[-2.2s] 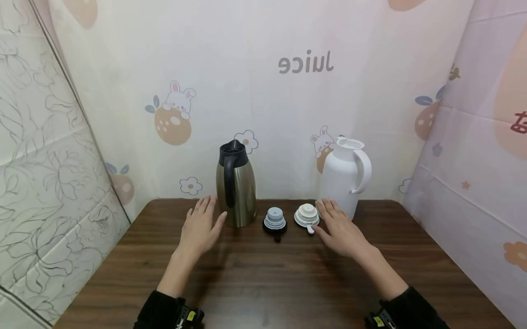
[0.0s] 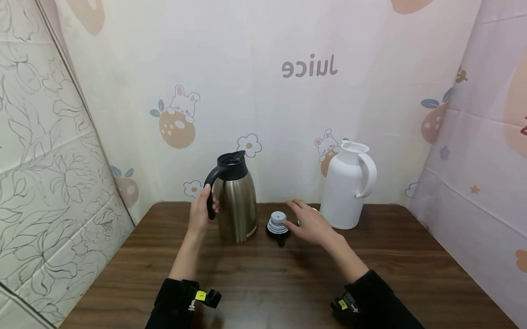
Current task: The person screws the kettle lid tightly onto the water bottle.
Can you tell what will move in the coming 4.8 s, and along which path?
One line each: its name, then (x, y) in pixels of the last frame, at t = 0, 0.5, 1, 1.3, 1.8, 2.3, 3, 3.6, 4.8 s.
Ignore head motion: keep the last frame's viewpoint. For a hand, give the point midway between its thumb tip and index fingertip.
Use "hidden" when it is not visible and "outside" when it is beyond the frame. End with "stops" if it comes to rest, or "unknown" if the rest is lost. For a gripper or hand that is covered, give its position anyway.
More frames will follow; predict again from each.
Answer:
steel thermos kettle with black handle: (236, 199) (234, 207) (235, 213) stops
black kettle lid with gray stopper: (278, 227) (278, 227) (277, 227) (277, 226) (277, 226) (277, 226) (277, 226) (277, 221) (283, 200)
left hand: (218, 194) (208, 197) (201, 199) stops
right hand: (293, 213) (287, 214) (285, 214) (284, 218) (284, 220) (284, 222) (285, 226) (285, 220) (288, 199)

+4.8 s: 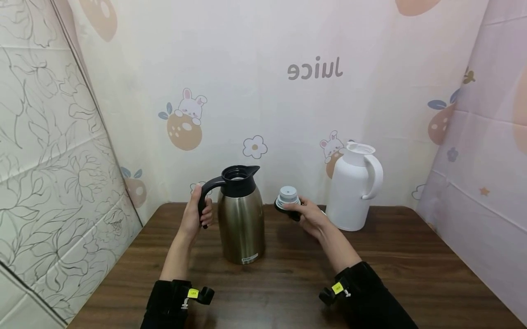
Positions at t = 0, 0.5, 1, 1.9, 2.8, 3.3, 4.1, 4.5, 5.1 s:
black kettle lid with gray stopper: (288, 201) (293, 196) (291, 193) (294, 190) (295, 188) (290, 170) (263, 154) (253, 160) (245, 169)
right hand: (294, 200) (300, 192) (301, 187) (308, 176) (308, 172) (300, 151) (270, 138) (253, 147) (240, 163)

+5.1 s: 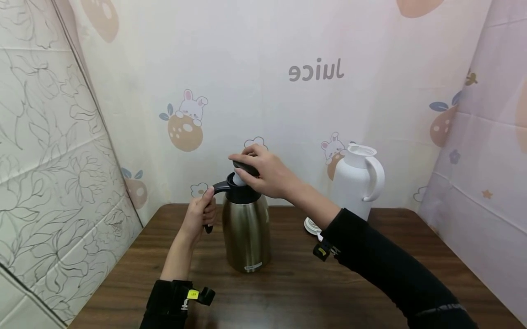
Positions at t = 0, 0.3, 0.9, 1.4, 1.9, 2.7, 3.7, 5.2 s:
black kettle lid with gray stopper: (245, 171) (243, 174) (242, 179) (240, 179) (240, 180) stops
right hand: (240, 165) (237, 171) (235, 178) (234, 181) (233, 181) (232, 177) (236, 181) (233, 185)

